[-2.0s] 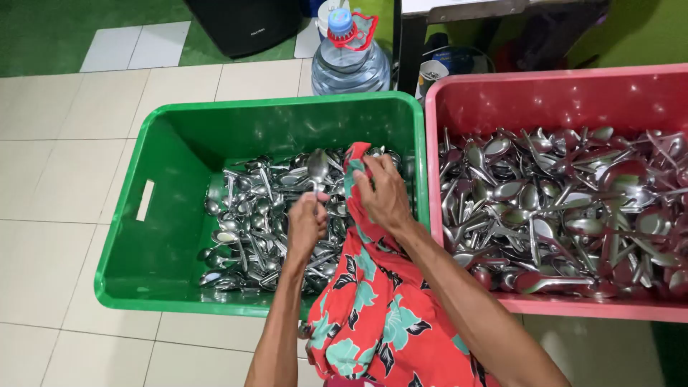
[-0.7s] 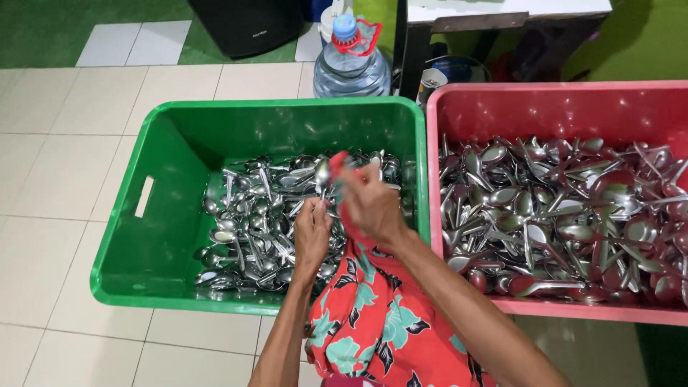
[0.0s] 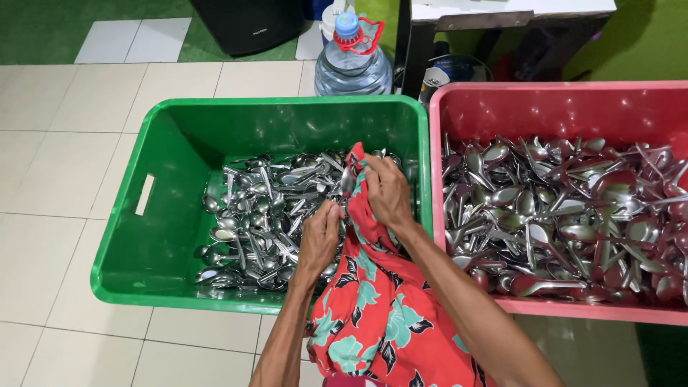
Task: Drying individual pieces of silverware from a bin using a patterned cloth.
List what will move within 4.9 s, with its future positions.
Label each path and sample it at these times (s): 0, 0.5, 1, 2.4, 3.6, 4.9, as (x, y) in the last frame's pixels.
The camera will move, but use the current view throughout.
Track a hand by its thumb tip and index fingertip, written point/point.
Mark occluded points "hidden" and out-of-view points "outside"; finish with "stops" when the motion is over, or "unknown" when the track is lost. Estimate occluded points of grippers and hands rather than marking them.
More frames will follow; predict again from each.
steel spoon: (344, 191) (343, 205) hidden (348, 190) (337, 215) (310, 166)
left hand: (335, 210)/(342, 223) (337, 214)/(338, 222) (336, 214)/(335, 221) (329, 174)/(325, 166) (317, 172)/(338, 168) (308, 186)/(324, 192)
right hand: (370, 172)/(358, 156) (360, 178)/(353, 173) (354, 180)/(353, 178) (339, 192)/(352, 206) (341, 183)/(340, 176) (335, 194)/(337, 184)

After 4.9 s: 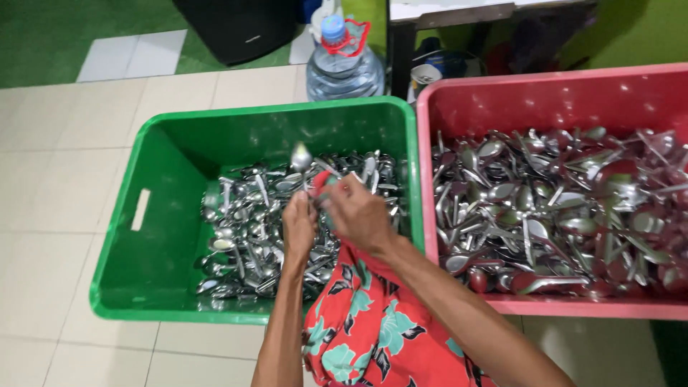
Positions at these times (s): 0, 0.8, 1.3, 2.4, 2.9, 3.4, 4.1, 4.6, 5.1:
steel spoon: (302, 174) (327, 206) (288, 190) hidden hidden hidden hidden hidden hidden
steel spoon: hidden hidden hidden hidden (273, 178) (292, 178) (303, 183) (316, 191) (327, 192)
left hand: (301, 194)/(318, 199) (323, 214)/(332, 218) (292, 213)/(300, 202) (338, 219)/(327, 221) (277, 192)/(282, 187) (278, 195)/(281, 186) (276, 191)/(278, 193) (316, 192)/(316, 196) (311, 193)/(315, 197)
right hand: (327, 201)/(328, 191) (332, 197)/(334, 188) (333, 203)/(339, 194) (346, 190)/(352, 184) (344, 190)/(351, 184) (345, 190)/(351, 184) (348, 182)/(351, 181) (325, 202)/(324, 193) (334, 189)/(338, 189)

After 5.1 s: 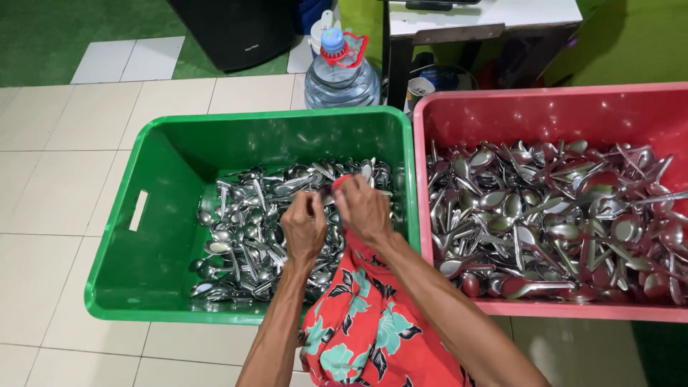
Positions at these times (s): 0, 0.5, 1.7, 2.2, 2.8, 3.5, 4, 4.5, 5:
steel spoon: (329, 196) (309, 191) (332, 173) (289, 188) (343, 206) (343, 193) (327, 190) (323, 197) (331, 196)
left hand: (313, 196)/(316, 200) (280, 193)/(285, 195) (344, 206)/(343, 195) (297, 202)/(310, 195) (334, 217)/(341, 232) (332, 216)/(337, 232) (316, 207)/(332, 211) (316, 201)/(327, 209) (337, 219)/(338, 221)
right hand: (336, 193)/(340, 194) (363, 182)/(364, 181) (354, 191)/(347, 195) (330, 214)/(337, 223) (348, 194)/(353, 189) (339, 205)/(342, 200) (372, 173)/(371, 167) (334, 196)/(329, 185) (342, 195)/(341, 192)

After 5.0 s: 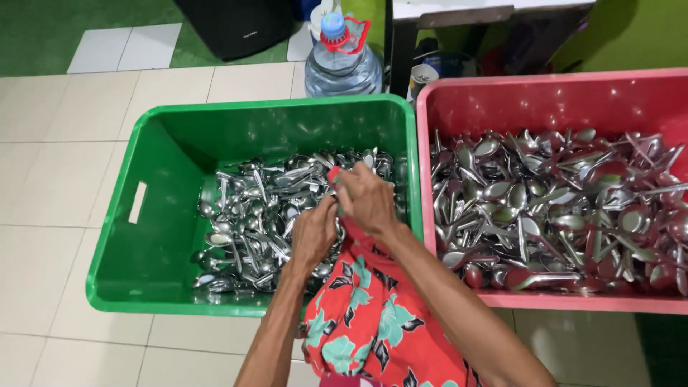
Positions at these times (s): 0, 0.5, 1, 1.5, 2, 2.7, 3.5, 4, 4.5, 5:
red floral cloth: (376, 307) (380, 304) (377, 308) (376, 315) (375, 306) (376, 322) (376, 307) (378, 323) (377, 308) (376, 313)
steel spoon: (330, 187) (338, 186) (345, 184) (322, 190) (325, 205) (292, 199) (327, 189) (290, 199) (300, 215) (306, 204)
left hand: (336, 211)/(337, 213) (345, 210)/(342, 216) (338, 208)/(336, 192) (315, 171)/(330, 163) (316, 173)/(330, 167) (269, 177)/(289, 171) (323, 180)/(332, 173) (279, 182)/(282, 177) (275, 183)/(296, 173) (294, 171)/(333, 175)
right hand: (341, 187)/(339, 184) (361, 177)/(353, 179) (344, 193)/(348, 201) (321, 215)/(325, 224) (334, 185)/(331, 168) (319, 234)/(308, 233) (339, 181)/(331, 175) (310, 228)/(299, 224) (338, 188)/(332, 185) (322, 215)/(329, 196)

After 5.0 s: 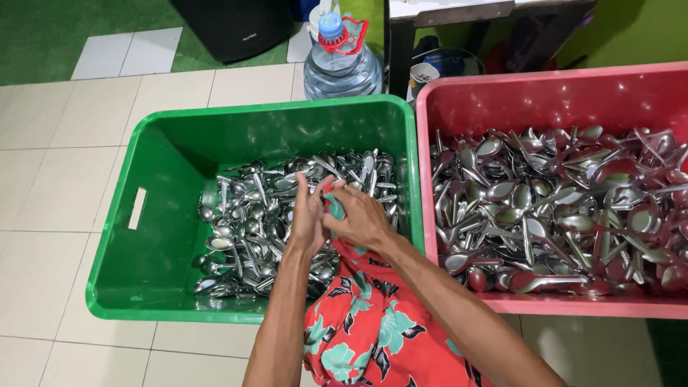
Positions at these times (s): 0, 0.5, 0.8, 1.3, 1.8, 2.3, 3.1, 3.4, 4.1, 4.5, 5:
steel spoon: (306, 206) (312, 194) (303, 203) (292, 203) hidden hidden (565, 207) stops
left hand: (293, 174)/(333, 177) (296, 181)/(315, 177) (277, 179)/(298, 167) (275, 183)/(282, 185) (346, 161)/(323, 130) (286, 220)/(284, 212) (293, 223)/(291, 221) (294, 223)/(294, 222) (295, 228)/(292, 225) (295, 226)/(290, 223) (288, 197)/(290, 190)
right hand: (321, 218)/(329, 199) (323, 206)/(325, 230) (335, 201)/(325, 217) (323, 221)/(330, 228) (334, 202)/(343, 209) (336, 202)/(337, 203) (335, 203)/(337, 204) (336, 202)/(336, 204) (336, 202)/(335, 203) stops

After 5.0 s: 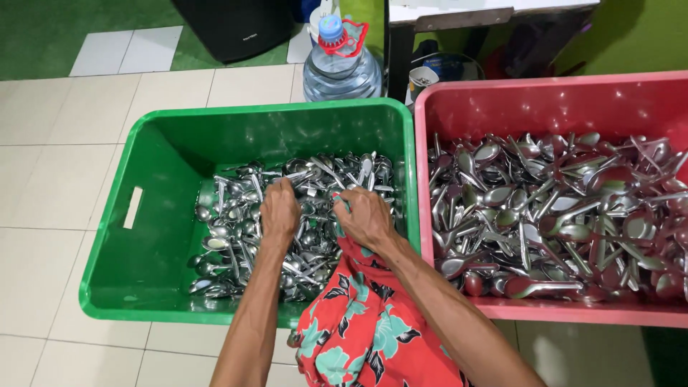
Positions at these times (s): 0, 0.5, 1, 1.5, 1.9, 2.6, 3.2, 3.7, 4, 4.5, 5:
steel spoon: (295, 176) (323, 191) (318, 187) (321, 189) (323, 189) (323, 195) (356, 161) (329, 177) (316, 183) (332, 184) (340, 186)
left hand: (288, 198)/(290, 192) (321, 193)/(322, 190) (308, 192)/(309, 188) (316, 188)/(317, 188) (302, 189)/(307, 190) (309, 188)/(312, 191) (366, 237)/(367, 228) (334, 191)/(350, 197) (322, 188)/(333, 197) (326, 205)/(338, 205) (333, 206)/(342, 209)
right hand: (337, 203)/(339, 203) (336, 198)/(338, 198) (341, 191)/(343, 191) (329, 197)/(326, 192) (352, 184)/(357, 179) (335, 203)/(336, 182) (350, 179)/(358, 175) (330, 200)/(340, 191) (326, 209)/(330, 196) (334, 202)/(331, 193) (337, 199)/(338, 196)

